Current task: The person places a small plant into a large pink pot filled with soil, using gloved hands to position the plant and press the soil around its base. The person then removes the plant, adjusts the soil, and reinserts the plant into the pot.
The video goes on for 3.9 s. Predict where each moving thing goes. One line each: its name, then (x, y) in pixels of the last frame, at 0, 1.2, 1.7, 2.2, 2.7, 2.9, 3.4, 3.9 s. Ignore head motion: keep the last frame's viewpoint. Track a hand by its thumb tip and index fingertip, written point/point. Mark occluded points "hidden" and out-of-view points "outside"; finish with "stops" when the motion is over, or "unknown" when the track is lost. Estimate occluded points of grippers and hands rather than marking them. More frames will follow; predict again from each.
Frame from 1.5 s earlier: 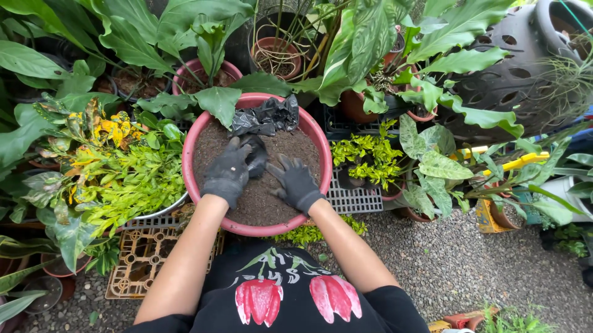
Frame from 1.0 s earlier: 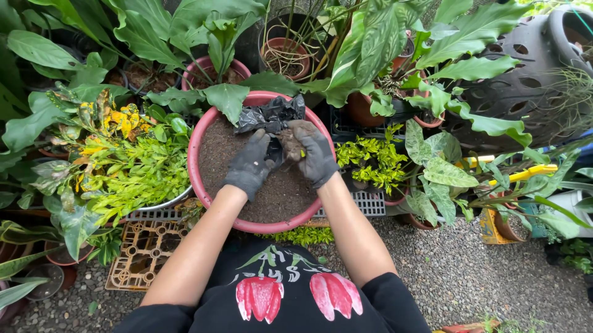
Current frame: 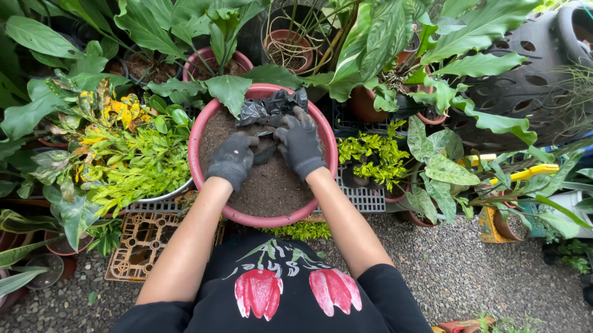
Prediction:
left hand: (250, 148)/(257, 136) (255, 155)/(263, 139) (267, 161)/(263, 137) (266, 161)/(262, 141) (252, 150)/(255, 141) (251, 153)/(253, 142) (243, 153)/(252, 143) (250, 157)/(252, 153)
right hand: (281, 147)/(275, 137) (274, 164)/(278, 153) (281, 117)/(277, 109) (288, 116)/(278, 122) (295, 129)/(288, 134) (283, 158)/(269, 143) (268, 173)/(262, 151) (271, 161)/(269, 154)

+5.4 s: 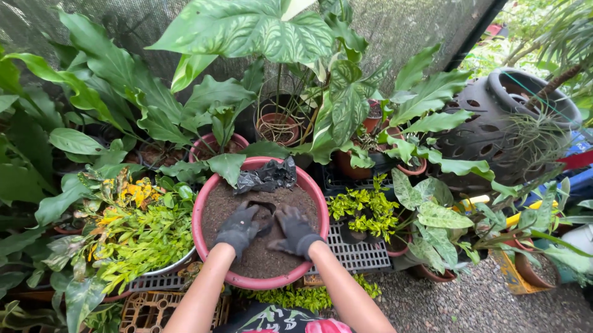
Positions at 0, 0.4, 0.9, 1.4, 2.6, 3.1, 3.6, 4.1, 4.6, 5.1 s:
small black plastic nursery bag: (262, 216) (266, 218) (263, 215) (259, 213) (259, 228) (261, 217) (261, 221) (256, 229) (258, 222) (262, 224)
left hand: (255, 224)/(256, 206) (255, 222)/(259, 207) (255, 223)/(259, 205) (265, 215)/(260, 202) (250, 225)/(256, 207) (256, 226)/(259, 199) (257, 227)/(261, 214) (251, 236)/(250, 219) (262, 233)/(250, 208) (262, 235)/(259, 212)
right hand: (270, 246)/(278, 211) (269, 244)/(277, 225) (294, 186)/(285, 183) (267, 195)/(257, 201) (260, 218)/(259, 206) (258, 226)/(265, 205) (279, 250)/(282, 230) (281, 228)/(279, 219) (259, 231)/(257, 209) (260, 214)/(259, 211)

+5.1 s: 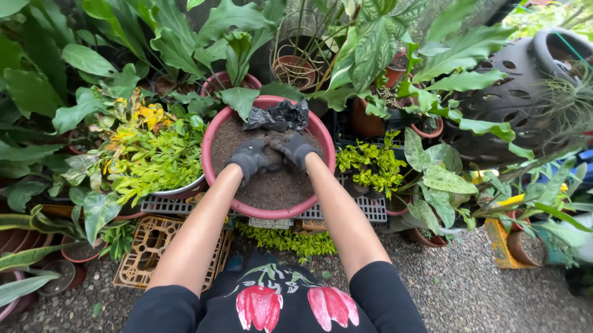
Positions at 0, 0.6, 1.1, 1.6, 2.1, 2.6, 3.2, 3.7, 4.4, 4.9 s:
left hand: (271, 164)/(270, 143) (270, 154)/(261, 145) (266, 160)/(258, 148) (270, 151)/(263, 147) (279, 169)/(279, 160) (264, 157)/(266, 149) (272, 162)/(271, 143) (276, 154)/(260, 142) (268, 144)/(259, 136) (267, 145)/(269, 143)
right hand: (271, 144)/(271, 143) (277, 156)/(283, 150) (277, 160)/(282, 150) (292, 164)/(289, 149) (276, 185)/(286, 156) (297, 131)/(296, 126) (294, 123)/(276, 126) (296, 151)/(297, 143) (292, 180)/(288, 167) (276, 141)/(276, 132)

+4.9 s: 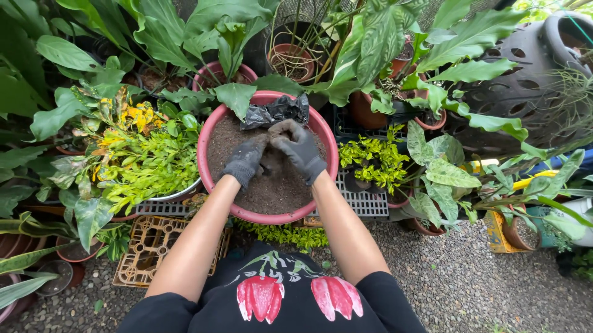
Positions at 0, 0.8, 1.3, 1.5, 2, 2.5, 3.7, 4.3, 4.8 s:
left hand: (263, 142)/(265, 139) (261, 161)/(252, 142) (261, 146)/(253, 141) (262, 152)/(254, 142) (264, 151)/(253, 152) (257, 152)/(251, 148) (275, 153)/(262, 140) (259, 159)/(255, 149) (268, 155)/(254, 151)
right hand: (274, 141)/(273, 131) (279, 158)/(282, 144) (284, 173)/(281, 157) (274, 178)/(270, 167) (270, 150)/(274, 146) (273, 152)/(278, 138) (278, 173)/(272, 151) (277, 155)/(280, 144) (285, 147)/(287, 142)

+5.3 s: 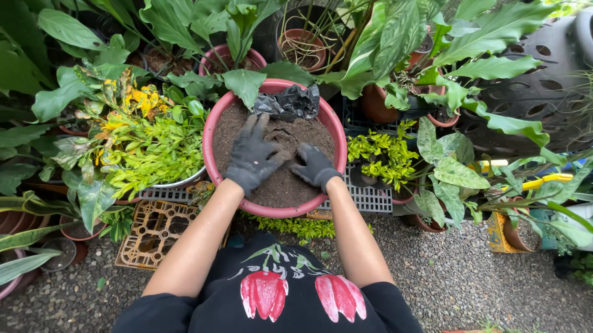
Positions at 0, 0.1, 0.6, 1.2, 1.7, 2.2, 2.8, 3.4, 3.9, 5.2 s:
bunch of yellow-green leafy cuttings: (167, 144) (167, 144) (167, 144) (167, 144) (148, 146) (138, 148) (142, 145) (229, 99) (279, 99) (280, 112)
left hand: (288, 158)/(281, 147) (286, 156)/(283, 142) (186, 139)/(183, 134) (176, 134)/(185, 143) (163, 155)/(164, 159) (155, 161)/(150, 163) (152, 154)/(148, 152) (225, 122)/(232, 101) (270, 128)/(274, 111) (275, 140)/(273, 128)
right hand: (291, 169)/(298, 153) (290, 167)/(297, 150) (291, 166)/(297, 149) (288, 168)/(290, 153) (240, 132)/(237, 114) (172, 132)/(170, 131) (191, 115)/(190, 109) (275, 131)/(263, 129) (305, 156)/(298, 147) (284, 156)/(288, 146)

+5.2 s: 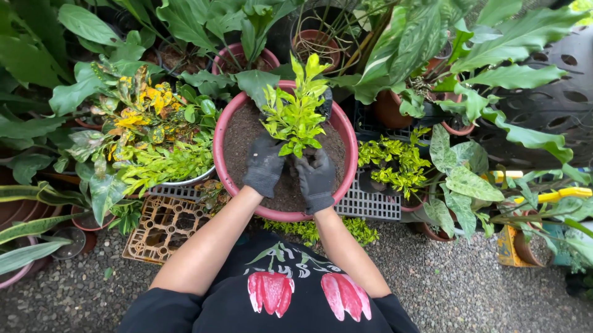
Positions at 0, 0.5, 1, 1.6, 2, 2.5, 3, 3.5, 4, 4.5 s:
bunch of yellow-green leafy cuttings: (296, 113) (298, 107) (323, 106) (311, 105) (318, 107) (322, 104) (326, 107) (360, 111) (341, 105) (310, 108)
short yellow-green leafy sprig: hidden hidden hidden hidden (169, 135) (175, 135) (261, 174) (301, 126) (281, 125) (287, 124)
left hand: (291, 141)/(289, 129) (291, 144)/(287, 126) (284, 139)/(287, 134) (174, 139)/(170, 143) (202, 148)/(200, 143) (171, 133)/(164, 125) (263, 161)/(270, 150) (294, 157)/(297, 146) (303, 144)/(308, 132) (303, 156)/(305, 119)
right hand: (298, 157)/(303, 147) (297, 156)/(299, 145) (313, 154)/(313, 144) (300, 156)/(304, 147) (310, 157)/(311, 149) (313, 153)/(314, 146) (311, 156)/(309, 139) (332, 151)/(341, 137) (330, 156)/(328, 150) (321, 167)/(321, 159)

